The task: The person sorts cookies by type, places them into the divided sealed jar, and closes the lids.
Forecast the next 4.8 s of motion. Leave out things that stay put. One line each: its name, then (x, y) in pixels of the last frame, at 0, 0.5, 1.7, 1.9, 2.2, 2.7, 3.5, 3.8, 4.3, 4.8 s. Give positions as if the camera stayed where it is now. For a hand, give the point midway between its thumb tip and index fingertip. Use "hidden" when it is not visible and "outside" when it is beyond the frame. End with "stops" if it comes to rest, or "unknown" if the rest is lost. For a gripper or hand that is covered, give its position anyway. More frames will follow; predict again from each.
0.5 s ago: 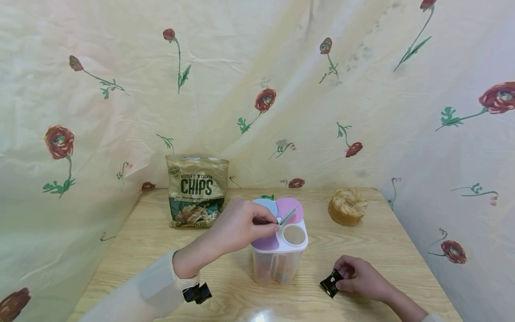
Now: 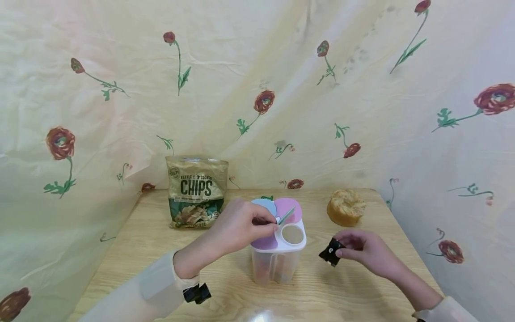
black wrapped cookie packet: (331, 252) (320, 226) (290, 232) (290, 232) (289, 233) (286, 236) hidden hidden hidden hidden
green flip lid of the divided jar: (286, 216) (286, 217) (284, 215) (284, 215) (284, 216) (284, 215) (284, 216) (285, 216) (286, 221) (289, 231)
left hand: (285, 228) (285, 228) (282, 226) (282, 227) (282, 227) (281, 226) (283, 226) (283, 227) (271, 209) (263, 210)
right hand: (343, 246) (337, 221) (306, 226) (305, 228) (304, 229) (296, 236) (308, 205) (301, 209) (303, 217) (310, 233)

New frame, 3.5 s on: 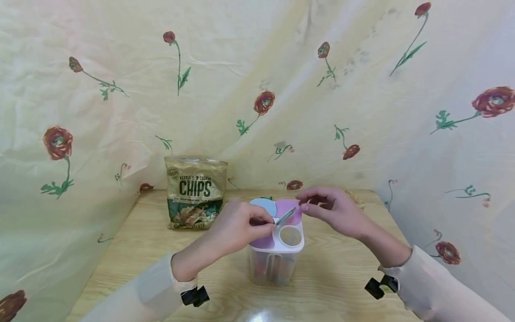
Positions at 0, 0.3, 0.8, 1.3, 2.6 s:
green flip lid of the divided jar: (285, 217) (285, 217) (286, 223) (289, 232) (289, 236)
left hand: (284, 228) (283, 228) (271, 210) (263, 211) (265, 212)
right hand: (308, 206) (302, 211) (303, 218) (310, 235) (302, 244)

